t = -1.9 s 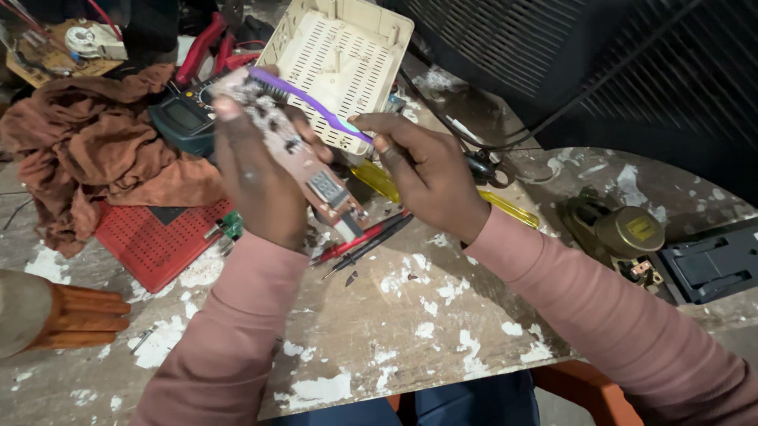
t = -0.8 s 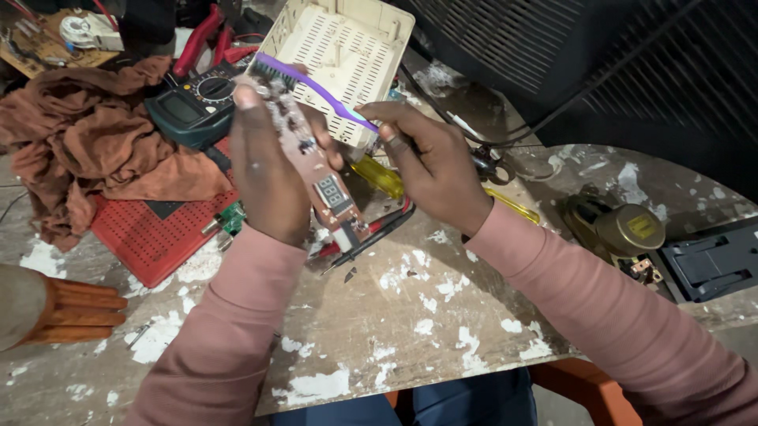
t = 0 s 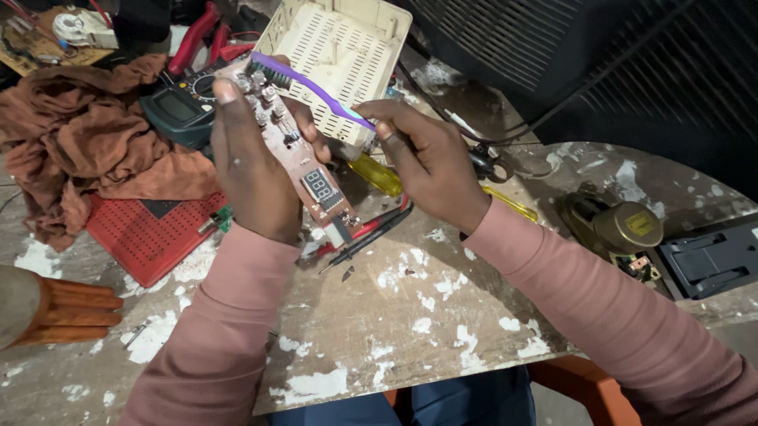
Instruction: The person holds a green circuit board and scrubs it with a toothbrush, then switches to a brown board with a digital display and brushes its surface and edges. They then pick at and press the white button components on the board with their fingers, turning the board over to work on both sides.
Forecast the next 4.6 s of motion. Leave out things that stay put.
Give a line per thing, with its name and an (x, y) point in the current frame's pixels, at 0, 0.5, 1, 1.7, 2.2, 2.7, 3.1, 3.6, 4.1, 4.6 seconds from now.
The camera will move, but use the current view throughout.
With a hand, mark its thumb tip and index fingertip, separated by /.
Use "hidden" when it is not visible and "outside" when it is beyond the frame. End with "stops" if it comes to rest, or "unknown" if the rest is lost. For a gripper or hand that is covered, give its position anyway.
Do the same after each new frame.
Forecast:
brown circuit board with digital display: (293, 153) (306, 158) (317, 169) (330, 179) (332, 181) (336, 184) (335, 181) (336, 183) (285, 149) (286, 158)
purple toothbrush: (324, 95) (333, 91) (350, 92) (382, 102) (384, 102) (389, 106) (390, 104) (391, 107) (379, 129) (351, 168)
left hand: (215, 85)/(288, 84) (235, 80)/(299, 78) (275, 80)/(327, 91) (288, 85)/(360, 119) (294, 94)/(366, 127) (301, 96)/(373, 132) (296, 93)/(372, 128) (304, 93)/(379, 127) (179, 74)/(268, 89) (197, 81)/(282, 84)
right hand: (382, 127)/(361, 112) (392, 123)/(374, 112) (395, 106)/(385, 114) (408, 77)/(417, 115) (410, 72)/(417, 110) (409, 64)/(418, 105) (412, 63)/(414, 102) (410, 63)/(414, 108) (401, 85)/(404, 125) (380, 109)/(402, 142)

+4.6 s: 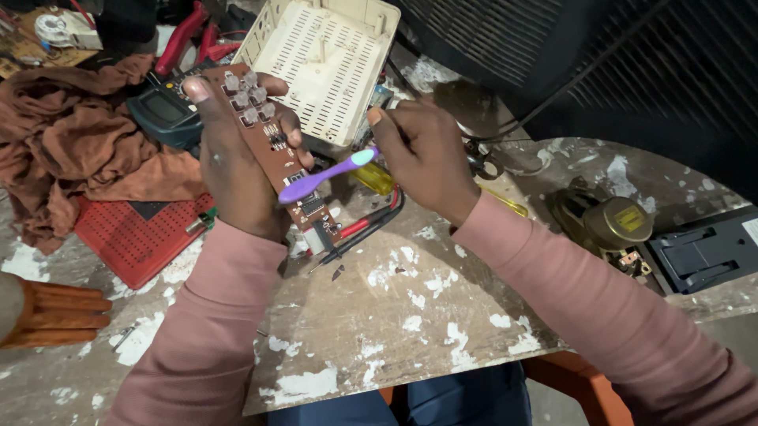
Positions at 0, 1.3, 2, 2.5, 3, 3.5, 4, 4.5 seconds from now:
brown circuit board with digital display: (277, 157) (317, 182) (318, 179) (301, 161) (301, 155) (252, 132) (264, 148) (271, 149)
purple toothbrush: (343, 167) (364, 165) (365, 159) (360, 157) (369, 143) (357, 129) (360, 154) (351, 172)
left hand: (185, 81)/(272, 83) (314, 96)/(338, 129) (301, 88)/(345, 121) (226, 90)/(299, 79) (225, 96)/(295, 80) (124, 79)/(217, 60) (171, 65)/(266, 66) (177, 67)/(253, 67)
right hand: (371, 108)/(394, 140) (386, 101)/(395, 120) (386, 99)/(405, 124) (380, 99)/(401, 126) (383, 91)/(397, 115) (384, 89)/(404, 125) (384, 99)/(406, 129) (389, 109)/(401, 133)

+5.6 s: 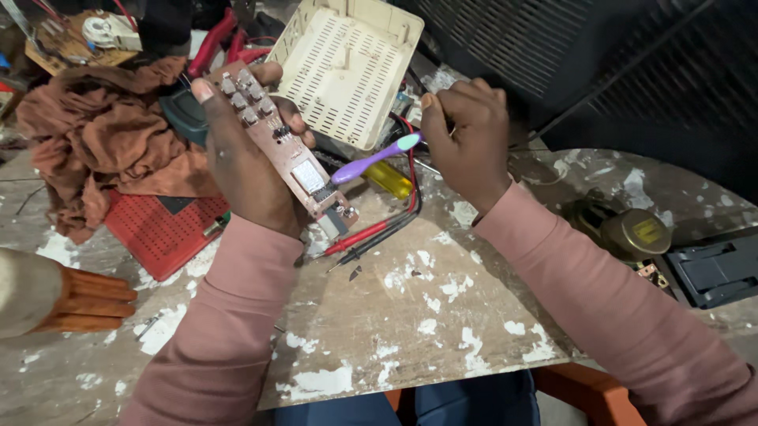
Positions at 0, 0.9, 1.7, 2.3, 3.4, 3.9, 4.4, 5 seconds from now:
brown circuit board with digital display: (281, 146) (283, 147) (248, 158) (251, 155) (288, 144) (291, 146) (298, 146) (292, 142)
purple toothbrush: (388, 151) (390, 152) (349, 175) (351, 171) (383, 156) (387, 153) (387, 164) (389, 162)
left hand: (184, 74)/(264, 66) (194, 87)/(256, 66) (170, 101)/(237, 89) (166, 109)/(223, 85) (191, 80)/(266, 66) (199, 77)/(276, 64) (212, 84)/(268, 68) (192, 77)/(263, 63)
right hand: (421, 92)/(433, 119) (421, 94)/(431, 120) (395, 128)/(396, 136) (392, 122)/(394, 134) (419, 104)/(427, 129) (426, 96)/(435, 124) (422, 105)/(433, 130) (418, 106)/(429, 129)

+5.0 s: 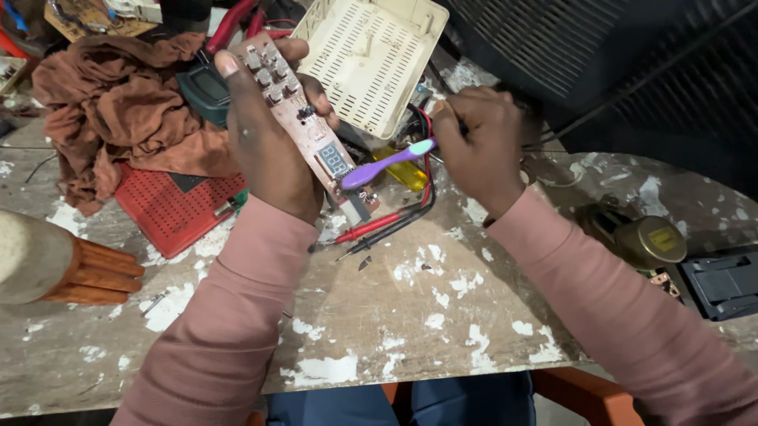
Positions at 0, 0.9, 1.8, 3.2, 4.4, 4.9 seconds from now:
brown circuit board with digital display: (306, 128) (304, 131) (306, 134) (308, 136) (332, 147) (333, 141)
purple toothbrush: (402, 155) (405, 166) (406, 161) (400, 166) (372, 183) (372, 95)
left hand: (209, 54)/(281, 44) (218, 50)/(295, 43) (226, 55)/(294, 50) (223, 46)/(298, 47) (268, 55)/(350, 81) (259, 57)/(340, 73)
right hand: (435, 100)/(443, 123) (429, 102)/(444, 125) (425, 103)/(441, 124) (419, 108)/(438, 128) (390, 125)/(392, 153) (405, 109)/(388, 119)

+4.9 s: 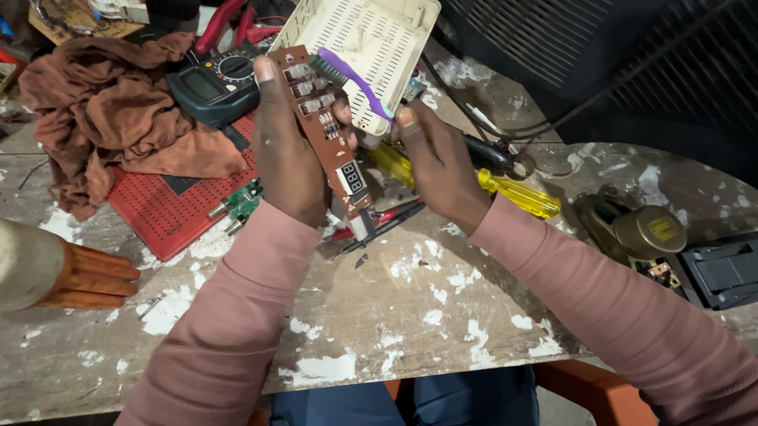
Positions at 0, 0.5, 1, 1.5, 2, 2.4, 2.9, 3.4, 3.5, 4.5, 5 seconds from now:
brown circuit board with digital display: (328, 138) (329, 136) (320, 137) (308, 135) (296, 133) (296, 132) (330, 146) (323, 143) (329, 144) (318, 127) (319, 127)
purple toothbrush: (366, 91) (359, 94) (354, 108) (352, 122) (355, 115) (355, 114) (369, 90) (366, 87) (366, 88) (346, 94) (342, 94)
left hand: (250, 55)/(333, 69) (246, 55)/(328, 67) (236, 59)/(303, 60) (225, 60)/(297, 63) (207, 60)/(275, 58) (207, 61)/(269, 56) (265, 54)/(333, 65) (248, 56)/(316, 63) (257, 58)/(327, 67) (235, 66)/(298, 57) (242, 68)/(295, 56)
right hand: (400, 104)/(384, 114) (391, 115)/(388, 128) (387, 121)/(391, 130) (382, 126)/(390, 127) (386, 120)/(396, 121) (385, 121)/(401, 128) (400, 102)/(415, 124) (394, 101)/(413, 124) (396, 101)/(413, 124) (386, 129)/(399, 160) (384, 128)/(394, 157)

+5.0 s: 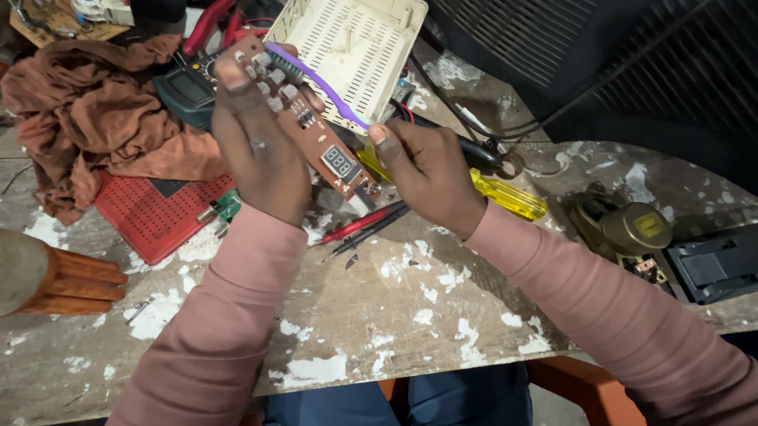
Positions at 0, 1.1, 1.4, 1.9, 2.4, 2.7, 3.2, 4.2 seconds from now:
brown circuit board with digital display: (308, 128) (281, 121) (339, 149) (329, 145) (327, 145) (278, 124) (318, 129) (425, 61)
purple toothbrush: (332, 95) (328, 99) (341, 88) (331, 84) (329, 85) (316, 98) (395, 58) (532, 55)
left hand: (229, 69)/(283, 57) (182, 65)/(268, 61) (278, 73)/(334, 71) (255, 69)/(319, 72) (250, 67)/(318, 67) (172, 54)/(262, 65) (250, 67)/(301, 72) (411, 157)/(392, 144)
right hand: (374, 129)/(385, 157) (372, 132)/(382, 155) (380, 125)/(385, 151) (375, 129)/(382, 156) (373, 129)/(380, 153) (364, 138)/(380, 159) (351, 185)/(372, 137) (432, 91)/(440, 104)

